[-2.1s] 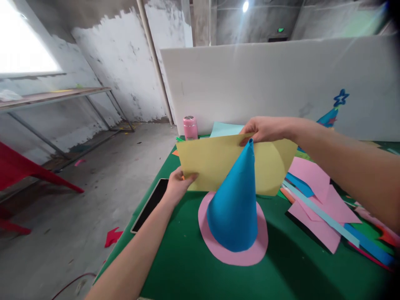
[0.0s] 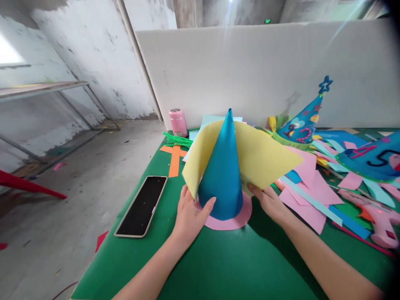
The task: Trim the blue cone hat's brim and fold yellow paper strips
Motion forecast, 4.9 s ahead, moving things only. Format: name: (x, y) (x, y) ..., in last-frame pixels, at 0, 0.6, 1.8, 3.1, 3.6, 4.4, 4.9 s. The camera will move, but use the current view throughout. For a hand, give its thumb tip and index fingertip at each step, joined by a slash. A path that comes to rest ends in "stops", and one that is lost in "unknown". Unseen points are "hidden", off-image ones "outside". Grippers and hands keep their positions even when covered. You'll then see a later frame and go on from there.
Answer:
yellow paper sheet: (247, 150) (244, 154) (299, 119) (264, 153) (265, 187) (253, 256) (255, 260)
blue cone hat with pink brim: (222, 178) (222, 186) (229, 189) (199, 166) stops
left hand: (211, 198)/(205, 192) (198, 210)/(201, 210) (240, 183)/(210, 155) (245, 192)/(237, 176) (231, 190)/(232, 184) unknown
right hand: (249, 184)/(242, 186) (253, 200)/(250, 204) (312, 168)/(303, 159) (278, 195)/(276, 187) (364, 222)/(329, 202) (283, 203)/(280, 210) (264, 206)/(258, 207)

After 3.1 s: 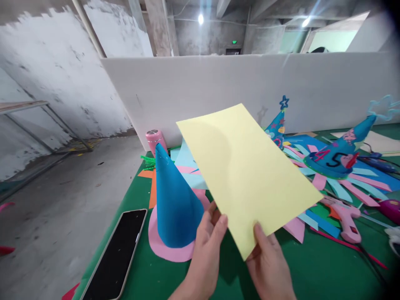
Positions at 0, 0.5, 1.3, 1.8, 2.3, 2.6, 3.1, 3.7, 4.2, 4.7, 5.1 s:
yellow paper sheet: (244, 175) (250, 208) (247, 294) (250, 296) outside (246, 299) (237, 292) (235, 295) (240, 292) (243, 286) (241, 288)
left hand: (229, 226)/(222, 203) (217, 219)/(219, 209) unknown
right hand: (262, 218)/(260, 205) (336, 235)/(307, 214) (268, 225)/(267, 231) (252, 227)/(247, 229) (258, 236)/(255, 235) (263, 237)/(256, 236) (256, 237)/(250, 231) (241, 249)/(237, 249) (251, 243)/(245, 241) (254, 232)/(252, 233) (256, 239)/(253, 242)

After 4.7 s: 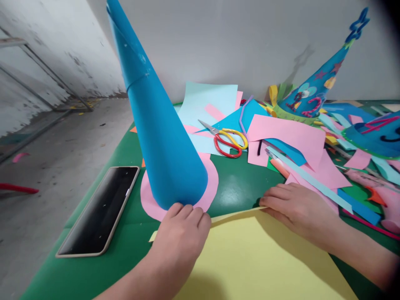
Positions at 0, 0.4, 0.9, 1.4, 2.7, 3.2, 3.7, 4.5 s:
yellow paper sheet: (247, 262) (242, 262) (243, 261) (240, 258) (227, 230) (226, 232) (224, 227) (224, 227)
blue cone hat with pink brim: (169, 137) (169, 137) (177, 160) (172, 97) (168, 104) stops
left hand: (201, 222)/(204, 224) (173, 192)/(123, 159) (185, 183)/(158, 145) (181, 110)/(154, 86) (195, 190)/(181, 191) (185, 195)/(183, 204) (179, 205)/(186, 200) (214, 212)/(210, 190)
right hand: (266, 206)/(261, 206) (267, 213)/(261, 215) (266, 215)/(259, 216) (264, 211)/(259, 214) (238, 184)/(242, 187) (248, 187)/(240, 188) (257, 194)/(240, 189) (245, 200)/(226, 196)

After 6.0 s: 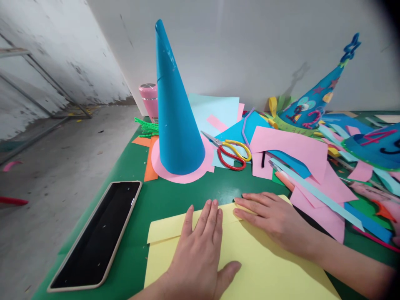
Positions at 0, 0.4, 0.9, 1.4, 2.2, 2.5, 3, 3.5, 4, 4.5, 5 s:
yellow paper sheet: (233, 253) (233, 253) (226, 252) (224, 247) (226, 259) (224, 262) (227, 264) (225, 270) (222, 275) (224, 283) (225, 283)
left hand: (240, 264)/(225, 214) (238, 264)/(224, 214) (236, 265)/(225, 215) (231, 259)/(218, 213) (234, 258)/(215, 210) (232, 255)/(213, 209) (241, 258)/(224, 208) (221, 270)/(203, 211) (193, 270)/(179, 218) (173, 276)/(155, 223) (181, 256)/(175, 219)
right hand: (256, 217)/(235, 212) (258, 216)/(236, 213) (223, 272)/(215, 218) (223, 266)/(216, 215) (225, 264)/(217, 219) (230, 251)/(219, 231) (232, 249)/(219, 232) (231, 248)/(219, 234) (232, 247)/(219, 234) (232, 249)/(219, 235) (231, 250)/(220, 236)

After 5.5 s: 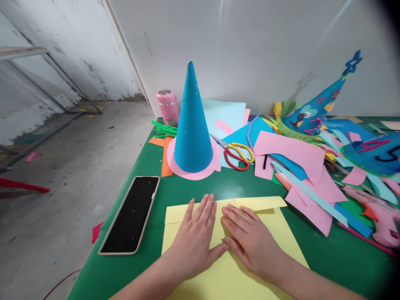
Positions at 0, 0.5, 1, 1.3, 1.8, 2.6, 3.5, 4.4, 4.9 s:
yellow paper sheet: (229, 254) (224, 239) (228, 243) (229, 242) (229, 242) (229, 252) (253, 271) (248, 278) (219, 265)
left hand: (226, 245)/(220, 206) (224, 245)/(222, 206) (226, 244)/(222, 205) (225, 244)/(222, 205) (226, 244)/(223, 205) (220, 214)/(217, 212) (207, 211)/(196, 221) (247, 222)/(228, 228) (210, 216)/(188, 220)
right hand: (229, 237)/(221, 221) (220, 248)/(218, 205) (246, 240)/(242, 200) (258, 230)/(256, 195) (264, 222)/(269, 192) (243, 208)/(242, 197) (265, 214)/(271, 224) (257, 217)/(265, 225) (274, 206)/(287, 215)

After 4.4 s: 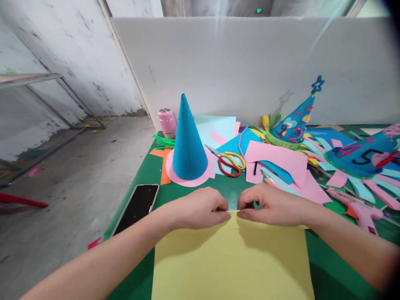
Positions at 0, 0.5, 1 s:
yellow paper sheet: (231, 262) (206, 252) hidden
left hand: (231, 217)/(215, 221) (200, 213)/(182, 217) unknown
right hand: (241, 213)/(248, 221) (254, 203)/(265, 211) (273, 191)/(281, 202)

